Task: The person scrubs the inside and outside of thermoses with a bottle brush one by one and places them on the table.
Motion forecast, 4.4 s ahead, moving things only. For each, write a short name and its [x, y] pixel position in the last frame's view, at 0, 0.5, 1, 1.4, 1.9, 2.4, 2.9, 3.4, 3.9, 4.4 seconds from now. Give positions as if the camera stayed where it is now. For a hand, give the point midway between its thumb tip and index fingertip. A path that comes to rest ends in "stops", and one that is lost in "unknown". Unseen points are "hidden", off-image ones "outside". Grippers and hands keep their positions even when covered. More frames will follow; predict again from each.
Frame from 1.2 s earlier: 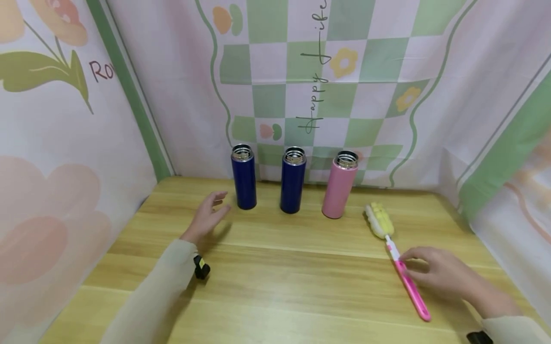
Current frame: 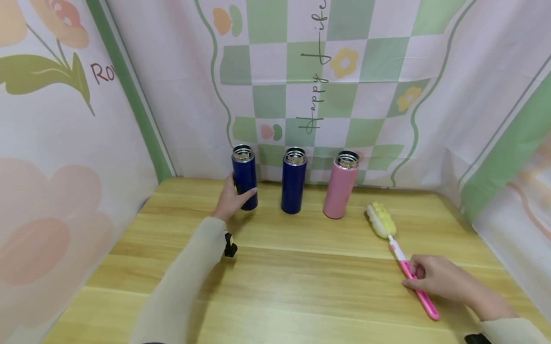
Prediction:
dark blue thermos: [245, 179] [245, 179] [245, 179] [244, 180] [244, 183] [245, 187] [247, 193] [258, 195] [266, 207] [271, 213]
pink-handled bottle brush with yellow sponge: [402, 259] [404, 260] [410, 244] [410, 231] [411, 221] [419, 219] [425, 215] [428, 216] [419, 215] [409, 212]
left hand: [257, 179] [257, 179] [257, 180] [256, 181] [256, 183] [258, 189] [260, 194] [263, 203] [268, 210] [272, 215]
right hand: [418, 280] [419, 278] [434, 258] [444, 246] [450, 236] [459, 225] [464, 216] [470, 211] [464, 212] [461, 212]

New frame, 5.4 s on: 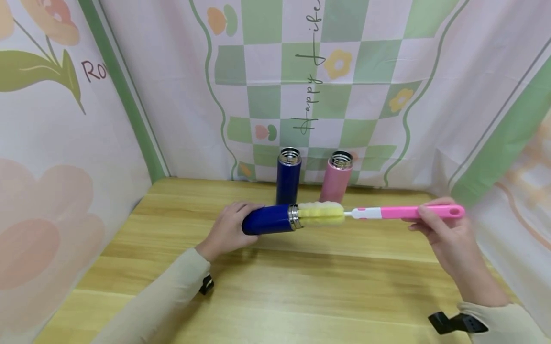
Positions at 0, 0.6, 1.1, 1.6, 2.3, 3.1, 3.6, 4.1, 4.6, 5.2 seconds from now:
dark blue thermos: [272, 220] [271, 219] [272, 217] [278, 221] [276, 217] [282, 218] [289, 216] [287, 217] [282, 216] [281, 218]
pink-handled bottle brush with yellow sponge: [381, 212] [371, 211] [364, 210] [355, 212] [345, 211] [328, 214] [321, 214] [324, 209] [335, 207] [350, 208]
left hand: [273, 221] [274, 221] [275, 219] [280, 222] [280, 219] [285, 220] [290, 217] [287, 218] [282, 218] [281, 220]
right hand: [433, 211] [424, 209] [417, 208] [408, 208] [397, 206] [376, 211] [353, 210] [370, 198] [382, 195] [399, 196]

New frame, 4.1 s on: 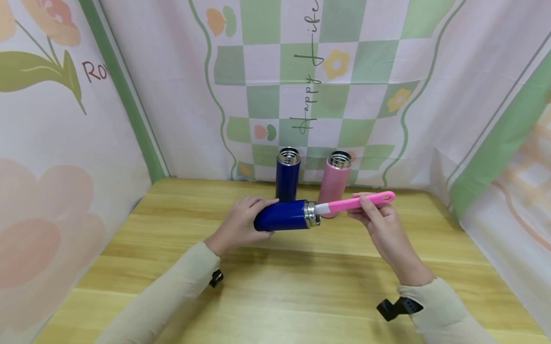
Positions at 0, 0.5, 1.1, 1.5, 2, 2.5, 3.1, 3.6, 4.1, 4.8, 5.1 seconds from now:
dark blue thermos: [286, 216] [281, 215] [280, 217] [280, 215] [280, 214] [290, 219] [292, 218] [288, 219] [284, 220] [274, 220] [274, 220]
pink-handled bottle brush with yellow sponge: [323, 208] [334, 206] [348, 207] [349, 206] [346, 205] [321, 214] [322, 212] [325, 211] [340, 210] [353, 207] [355, 208]
left hand: [286, 217] [281, 217] [280, 219] [281, 217] [281, 215] [289, 220] [293, 220] [289, 221] [284, 222] [275, 222] [274, 221]
right hand: [368, 197] [380, 194] [397, 195] [400, 195] [396, 194] [367, 203] [352, 207] [370, 199] [386, 198] [400, 196] [401, 199]

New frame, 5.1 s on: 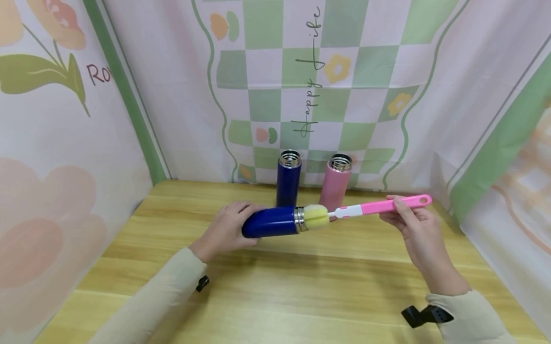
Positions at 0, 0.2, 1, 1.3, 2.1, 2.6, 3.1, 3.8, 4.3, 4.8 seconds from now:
dark blue thermos: [275, 222] [275, 221] [270, 219] [262, 216] [268, 214] [270, 218] [272, 222] [271, 213] [270, 213] [271, 218]
pink-handled bottle brush with yellow sponge: [356, 210] [357, 209] [365, 208] [380, 209] [369, 214] [372, 208] [372, 201] [371, 211] [372, 214] [371, 209]
left hand: [275, 224] [275, 223] [271, 220] [262, 218] [270, 217] [272, 220] stops
right hand: [401, 201] [402, 201] [412, 200] [425, 200] [413, 203] [417, 199] [419, 197] [415, 203] [417, 204] [419, 201]

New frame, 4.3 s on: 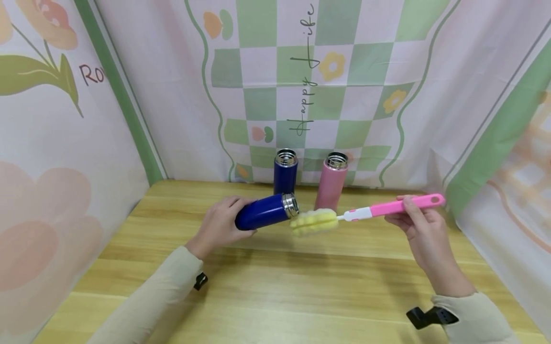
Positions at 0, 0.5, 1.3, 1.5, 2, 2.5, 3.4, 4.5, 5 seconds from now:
pink-handled bottle brush with yellow sponge: [368, 212] [367, 207] [368, 202] [369, 203] [369, 203] [362, 201] [349, 206] [346, 216] [350, 204]
left hand: [268, 216] [269, 220] [269, 220] [269, 218] [268, 213] [269, 209] [270, 207] [261, 199] [265, 205]
right hand: [413, 201] [414, 198] [414, 199] [414, 199] [414, 202] [410, 201] [395, 206] [391, 208] [396, 199]

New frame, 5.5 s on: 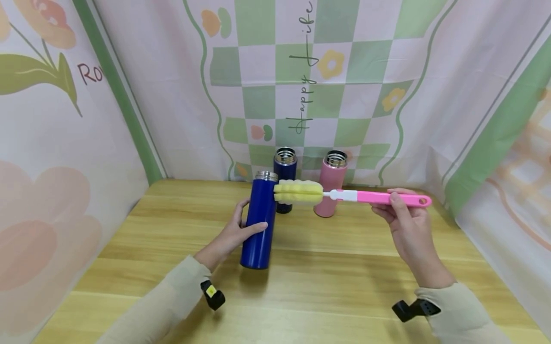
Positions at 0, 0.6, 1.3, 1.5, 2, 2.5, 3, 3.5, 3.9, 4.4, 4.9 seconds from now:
dark blue thermos: [260, 221] [260, 220] [257, 208] [254, 205] [255, 206] [260, 215] [259, 219] [259, 220] [261, 220] [260, 216] [253, 208]
pink-handled bottle brush with yellow sponge: [353, 196] [355, 195] [343, 212] [341, 224] [341, 224] [349, 202] [352, 199] [353, 198] [354, 195] [349, 201] [341, 222]
left hand: [269, 208] [269, 208] [259, 195] [256, 192] [255, 193] [261, 200] [265, 202] [271, 208] [270, 208] [266, 205] [256, 198]
right hand: [400, 195] [402, 195] [387, 207] [384, 213] [384, 211] [394, 199] [398, 196] [399, 196] [400, 196] [393, 200] [382, 212]

